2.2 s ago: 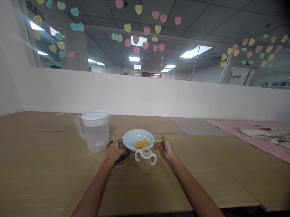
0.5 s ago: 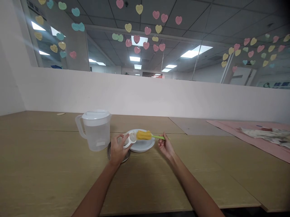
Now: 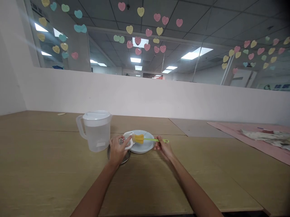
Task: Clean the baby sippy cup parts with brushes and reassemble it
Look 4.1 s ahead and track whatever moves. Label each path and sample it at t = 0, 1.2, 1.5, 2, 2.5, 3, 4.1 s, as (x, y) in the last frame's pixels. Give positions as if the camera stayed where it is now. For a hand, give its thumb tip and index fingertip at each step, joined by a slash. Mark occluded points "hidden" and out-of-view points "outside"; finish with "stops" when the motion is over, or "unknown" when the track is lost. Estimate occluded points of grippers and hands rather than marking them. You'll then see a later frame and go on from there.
clear sippy cup with white handles: (127, 142) (144, 154) (148, 158) (145, 161) stops
yellow sponge brush with green handle: (148, 139) (155, 146) (156, 147) (155, 152) stops
thin wire straw brush: (139, 139) (139, 139) (139, 139) (139, 139) (137, 142) (138, 129) (134, 122)
clear weighted straw with round top: (113, 150) (113, 150) (113, 150) (114, 145) (116, 141) (117, 137) (133, 142)
left hand: (127, 143)/(131, 137) (145, 160)/(138, 145) (150, 166)/(146, 147) (126, 143)/(127, 138) (116, 144)/(116, 143) (113, 141)/(114, 137) (132, 144)/(135, 145)

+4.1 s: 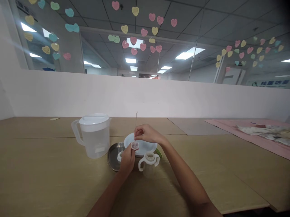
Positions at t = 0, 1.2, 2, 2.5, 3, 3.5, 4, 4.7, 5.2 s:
thin wire straw brush: (136, 125) (131, 138) (134, 142) (134, 141) (135, 141) (134, 144) hidden hidden hidden
right hand: (135, 139)/(136, 138) (131, 131)/(130, 136) (137, 136)/(139, 139) (137, 135)/(139, 140) (137, 136)/(140, 142) (137, 140)/(141, 147) (138, 144)/(141, 147) (133, 138)/(135, 140) (131, 131)/(135, 136)

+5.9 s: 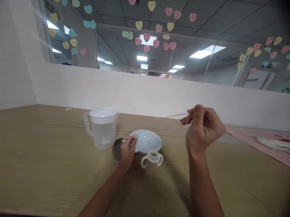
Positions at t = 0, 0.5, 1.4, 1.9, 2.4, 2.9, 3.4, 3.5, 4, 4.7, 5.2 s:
thin wire straw brush: (173, 116) (146, 136) hidden hidden (141, 145) stops
clear weighted straw with round top: (135, 137) (131, 137) (142, 140) (142, 146) (153, 131) (149, 140) (151, 149) (153, 154) stops
white screw collar with spout: (123, 152) (123, 152) (123, 152) (123, 152) (124, 147) (124, 143) (133, 139) (134, 139) (136, 140) (133, 139) (132, 139)
left hand: (136, 140)/(137, 138) (135, 139)/(135, 136) (136, 141)/(137, 140) (125, 144)/(126, 140) (125, 148)/(127, 144) (122, 144)/(119, 139) (129, 140)/(128, 135) (129, 140)/(129, 135) (131, 139)/(136, 134) (135, 140)/(137, 135) (133, 141)/(136, 138)
right hand: (196, 109)/(185, 115) (153, 126)/(153, 125) (145, 143)/(143, 142) (145, 150)/(142, 149) (150, 128)/(150, 129) (150, 142)/(148, 140) (154, 155)/(148, 146) (151, 154)/(145, 144) (137, 140)/(139, 138) (134, 135)/(140, 142) (134, 133)/(140, 140)

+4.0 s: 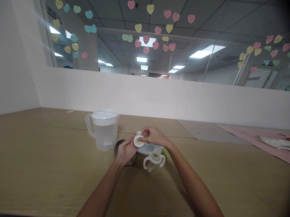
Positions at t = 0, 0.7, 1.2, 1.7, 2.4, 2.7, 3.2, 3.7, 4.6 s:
white screw collar with spout: (139, 141) (136, 140) (136, 139) (137, 138) (139, 137) (138, 136) (157, 152) (157, 155) (153, 152)
left hand: (134, 140)/(138, 134) (137, 141)/(139, 136) (136, 142)/(138, 139) (134, 138)/(136, 135) (137, 139)/(137, 132) (137, 139)/(137, 131) (160, 166)/(156, 147) (160, 164)/(158, 151) (156, 163)/(155, 150)
right hand: (139, 141)/(141, 138) (136, 135)/(142, 143) (136, 133)/(142, 141) (137, 131)/(143, 138) (141, 135)/(141, 136) (141, 133)/(141, 134) (160, 145)/(159, 147) (161, 148)/(153, 151) (147, 150)/(155, 149)

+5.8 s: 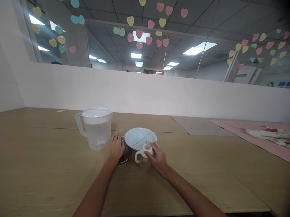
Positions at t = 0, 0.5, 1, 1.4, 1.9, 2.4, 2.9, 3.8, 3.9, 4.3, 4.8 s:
clear dome cap: (121, 142) (121, 132) (146, 143) (147, 145) (147, 145) (151, 146) (164, 142) hidden hidden hidden hidden
left hand: (122, 140)/(123, 136) (124, 137)/(118, 129) (144, 150)/(142, 139) (144, 150)/(144, 140) (145, 151)/(145, 142) (151, 160)/(147, 140) (152, 161)/(148, 140) (151, 159)/(148, 142) (150, 159)/(148, 142) (150, 159)/(148, 142) (150, 159)/(146, 139)
right hand: (145, 152)/(146, 145) (145, 152)/(147, 143) (146, 152)/(150, 139) (148, 156)/(150, 141) (148, 153)/(151, 142) (149, 151)/(151, 140) (159, 147)/(167, 136) (155, 145)/(148, 138) (155, 144)/(148, 138) (153, 144)/(148, 145) (146, 154)/(149, 147)

